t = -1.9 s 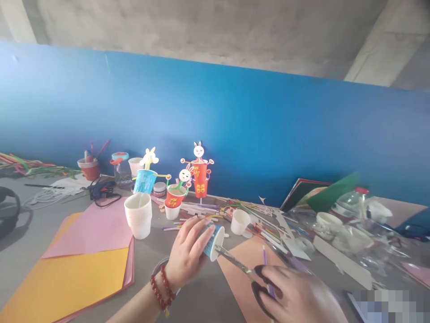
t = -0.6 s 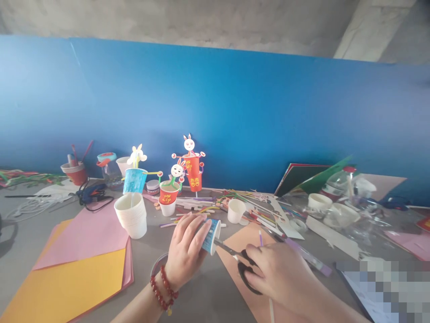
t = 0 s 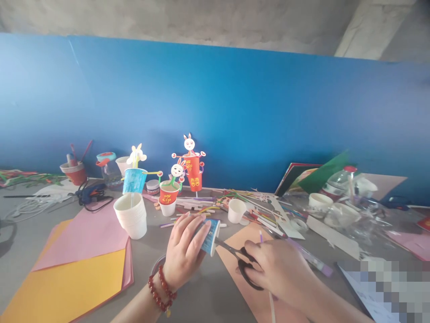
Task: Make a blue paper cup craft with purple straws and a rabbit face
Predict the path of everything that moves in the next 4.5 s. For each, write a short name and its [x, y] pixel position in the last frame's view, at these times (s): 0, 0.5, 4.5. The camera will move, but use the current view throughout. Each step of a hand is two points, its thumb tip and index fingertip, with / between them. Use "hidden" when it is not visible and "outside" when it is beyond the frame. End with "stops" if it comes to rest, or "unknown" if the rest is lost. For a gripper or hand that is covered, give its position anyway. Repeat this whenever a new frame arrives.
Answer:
blue paper cup: [206, 235] [203, 229] [239, 249]
black-handled scissors: [238, 255] [256, 249] hidden
bundle of purple and white straws: [267, 269] [267, 269] [271, 206]
left hand: [196, 236]/[210, 223] [199, 232]/[202, 214] [262, 305]/[261, 244]
right hand: [254, 260]/[256, 263] [260, 254]/[273, 263] [248, 217]/[246, 226]

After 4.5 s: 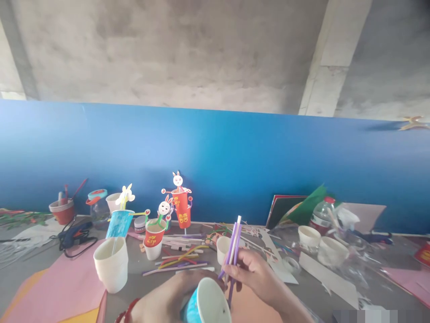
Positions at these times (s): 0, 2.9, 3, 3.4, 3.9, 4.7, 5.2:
blue paper cup: [205, 305] hidden hidden [194, 315] [192, 314] [194, 314] [192, 321]
bundle of purple and white straws: [232, 256] [222, 319] [221, 313] [229, 321] [232, 321] stops
right hand: [222, 264]/[223, 273] [207, 316]/outside [209, 315]/outside [208, 317]/[204, 322] [209, 313]/outside [200, 310]/outside [198, 315]/outside

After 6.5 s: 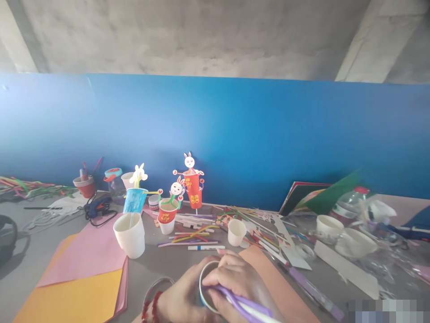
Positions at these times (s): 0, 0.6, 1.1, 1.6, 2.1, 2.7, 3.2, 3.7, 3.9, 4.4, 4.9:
blue paper cup: [209, 288] [209, 288] [217, 286] [216, 282] [216, 284] [220, 294] [214, 295] [214, 284] [219, 288] [221, 293] [226, 292]
bundle of purple and white straws: [245, 306] [241, 292] [233, 256] [222, 262] [212, 256] [201, 253] [206, 248] [197, 249] [203, 256] [196, 298] [210, 310]
left hand: outside/[227, 283] outside/[231, 289] [211, 303]/[222, 262] [220, 319]/[221, 256] outside/[221, 254] [216, 273]/[218, 255] [219, 269]/[217, 254] [213, 259]/[210, 260] [216, 270]/[216, 267] [222, 285]/[222, 290] [220, 302]/[228, 288]
right hand: [211, 290]/[203, 294] [217, 293]/[216, 295] [237, 270]/[223, 259] [224, 268]/[221, 275] [224, 264]/[218, 265] [216, 268]/[210, 267] [210, 261]/[208, 261] [211, 310]/[210, 264] [219, 310]/[211, 273] [224, 317]/[211, 279] [225, 317]/[213, 276]

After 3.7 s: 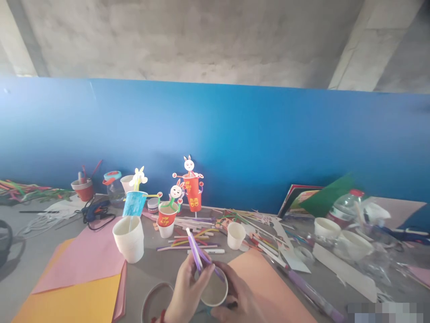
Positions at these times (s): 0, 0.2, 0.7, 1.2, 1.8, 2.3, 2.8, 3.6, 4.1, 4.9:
blue paper cup: [214, 288] [219, 293] [221, 297] [226, 296] stops
bundle of purple and white straws: [197, 252] [203, 259] [196, 302] [210, 314] [211, 320] [216, 318] [209, 320] [213, 320] stops
left hand: [214, 262]/[210, 263] [216, 273]/[216, 270] [223, 288]/[222, 294] [220, 305]/[228, 291] [219, 306]/[232, 300] [224, 299]/[223, 294] [219, 300]/[222, 289] [220, 296]/[222, 288] [221, 297]/[222, 290] [216, 292]/[226, 292]
right hand: [212, 315]/[210, 268] [219, 314]/[211, 277] [224, 322]/[211, 283] [226, 321]/[214, 280] outside/[213, 281] outside/[211, 283] outside/[213, 278] outside/[211, 280] outside/[212, 282] [220, 321]/[212, 286]

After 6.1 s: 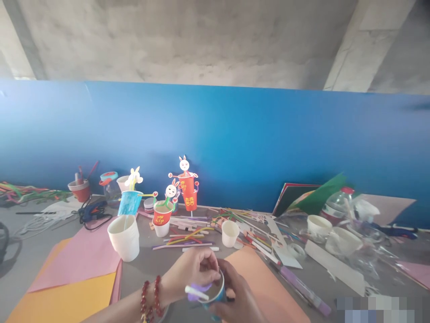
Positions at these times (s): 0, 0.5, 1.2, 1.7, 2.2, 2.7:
blue paper cup: [214, 293] [219, 283] [216, 284] [215, 285] [211, 275] [203, 278]
bundle of purple and white straws: [198, 292] [210, 260] [211, 245] [212, 242] [208, 243] [196, 242]
left hand: [215, 273]/[216, 274] [212, 286]/[224, 269] [217, 259]/[221, 261] [218, 258]/[222, 254] [218, 286]/[220, 258] [204, 282]/[210, 260]
right hand: [211, 308]/[207, 266] [218, 289]/[216, 257] [211, 298]/[212, 257] [207, 301]/[214, 256] [211, 290]/[213, 258] [218, 274]/[219, 283]

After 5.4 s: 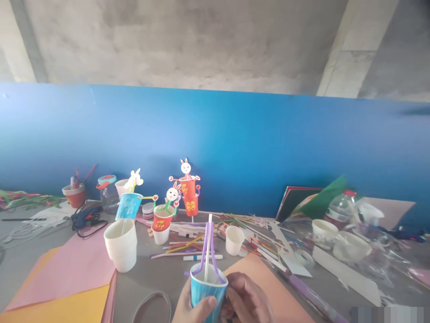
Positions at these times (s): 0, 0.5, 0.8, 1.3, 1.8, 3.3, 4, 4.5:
blue paper cup: [208, 293] [210, 288] [218, 297] [210, 292] [211, 289] [209, 294] [207, 292] [223, 307]
bundle of purple and white straws: [208, 250] [212, 248] [227, 264] [214, 248] [215, 247] [214, 251] [217, 256] [240, 272]
left hand: [211, 296]/[218, 281] [216, 305]/[220, 277] outside/[220, 277] [214, 298]/[218, 277] [216, 302]/[219, 278] [214, 310]/[219, 282] [211, 304]/[218, 285] outside/[235, 291]

